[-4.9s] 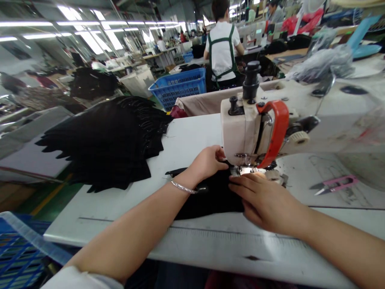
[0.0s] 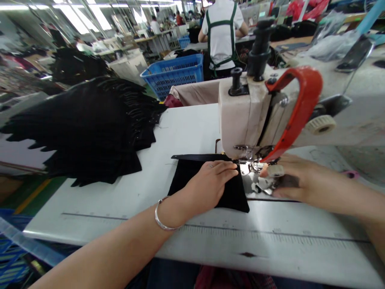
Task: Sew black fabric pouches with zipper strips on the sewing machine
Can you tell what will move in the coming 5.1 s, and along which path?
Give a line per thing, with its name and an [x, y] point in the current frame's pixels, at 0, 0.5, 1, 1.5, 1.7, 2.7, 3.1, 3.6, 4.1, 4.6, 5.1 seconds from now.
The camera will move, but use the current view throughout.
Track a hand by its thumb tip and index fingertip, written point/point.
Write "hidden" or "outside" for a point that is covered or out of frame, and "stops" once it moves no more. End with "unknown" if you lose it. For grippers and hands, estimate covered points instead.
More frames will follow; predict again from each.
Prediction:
black fabric pouch with zipper strip: [208, 184] [216, 183] [206, 179] [206, 171] [206, 171] [208, 169] [209, 168] [207, 168] [204, 154] [204, 148] [199, 154]
left hand: [228, 184]/[240, 174] [218, 173]/[229, 168] [236, 200]/[244, 187] [235, 184]/[244, 178] [233, 184]/[244, 179] [239, 192]/[246, 194] [237, 186]/[244, 188] [237, 199]/[246, 196] [234, 178]/[240, 179] [232, 166]/[237, 168] [232, 167]/[235, 169]
right hand: [269, 189]/[260, 177] [253, 206]/[245, 199] [246, 211]/[247, 214] [247, 206]/[240, 201] [247, 207]/[240, 203] [261, 203]/[256, 205] [257, 203]/[249, 201] [258, 203]/[245, 200] [252, 190]/[241, 181] [250, 187]/[241, 176] [250, 189]/[242, 179]

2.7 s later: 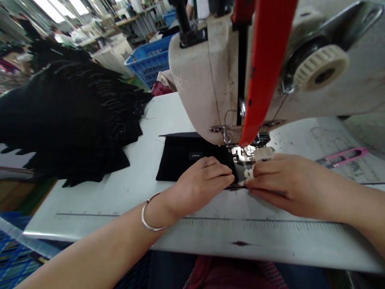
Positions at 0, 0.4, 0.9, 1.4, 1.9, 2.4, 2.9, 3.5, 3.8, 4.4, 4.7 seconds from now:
black fabric pouch with zipper strip: [196, 159] [196, 158] [194, 159] [191, 143] [191, 137] [185, 143] [212, 209] [212, 202] [195, 194] [208, 210] [209, 209]
left hand: [229, 182]/[238, 183] [227, 175]/[236, 176] [227, 189]/[237, 184] [224, 167]/[232, 166] [224, 154]/[230, 155] [223, 155]/[227, 156] [220, 174]/[233, 166] [220, 255]/[237, 196] unknown
right hand: [253, 191]/[249, 193] [249, 191]/[241, 189] [250, 192]/[237, 189] [244, 178]/[233, 169] [242, 174]/[233, 163] [243, 176]/[234, 166] [250, 180]/[235, 176] [255, 180]/[241, 182] [248, 187]/[226, 181] [250, 191]/[234, 185] [249, 190]/[234, 187]

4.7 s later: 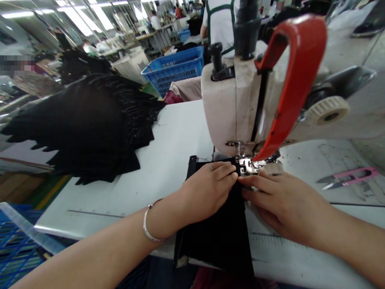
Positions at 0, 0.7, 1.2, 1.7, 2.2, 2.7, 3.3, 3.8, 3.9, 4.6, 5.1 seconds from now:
black fabric pouch with zipper strip: [215, 218] [209, 193] [217, 210] [219, 205] [219, 204] [219, 204] [217, 199] [215, 189] [214, 183] [211, 155] [210, 138]
right hand: [256, 202]/[241, 197] [236, 189]/[239, 180] [248, 258]/[253, 265] [266, 276]/[258, 268] [268, 280]/[258, 270] [272, 277]/[265, 271] [266, 284]/[249, 268] [264, 260]/[243, 248] [263, 253]/[242, 239] [246, 203]/[238, 191] [246, 186]/[240, 172]

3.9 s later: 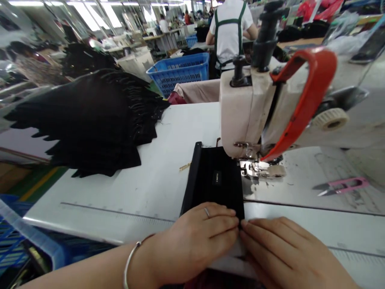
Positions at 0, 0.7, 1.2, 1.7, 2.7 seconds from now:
black fabric pouch with zipper strip: [215, 183] [213, 156] [213, 140] [212, 139] [209, 195]
left hand: [231, 244]/[244, 237] [233, 194]/[237, 194] [234, 171]/[238, 171] [231, 167]/[237, 169] [232, 192]/[239, 181]
right hand: [260, 252]/[240, 239] [245, 204]/[237, 192] [245, 187]/[240, 174] [245, 189]/[240, 175] [255, 195]/[238, 185]

